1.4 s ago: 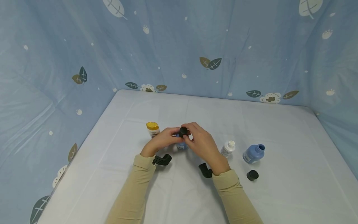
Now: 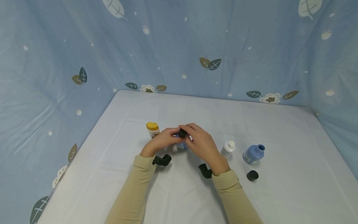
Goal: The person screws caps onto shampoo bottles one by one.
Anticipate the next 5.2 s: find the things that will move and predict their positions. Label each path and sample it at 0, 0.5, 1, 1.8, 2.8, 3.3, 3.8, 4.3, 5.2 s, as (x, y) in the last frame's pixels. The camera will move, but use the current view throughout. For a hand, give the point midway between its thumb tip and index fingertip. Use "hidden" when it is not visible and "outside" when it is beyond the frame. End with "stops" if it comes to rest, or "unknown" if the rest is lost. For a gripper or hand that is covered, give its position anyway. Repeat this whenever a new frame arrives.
left hand: (185, 136) (185, 137) (184, 138) (185, 138) (187, 129) (193, 121) (210, 131) (212, 135) (213, 142)
right hand: (181, 132) (181, 132) (181, 133) (180, 133) (188, 124) (203, 120) (209, 149) (202, 166) (203, 167)

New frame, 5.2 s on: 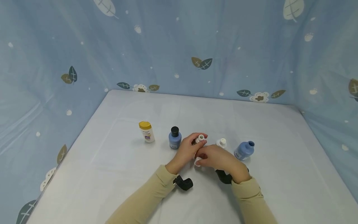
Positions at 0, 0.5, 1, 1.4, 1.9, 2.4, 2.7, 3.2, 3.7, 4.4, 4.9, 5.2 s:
white bottle cap: (198, 162) (202, 144) (200, 136) stops
right hand: (196, 164) (198, 144) (197, 138) stops

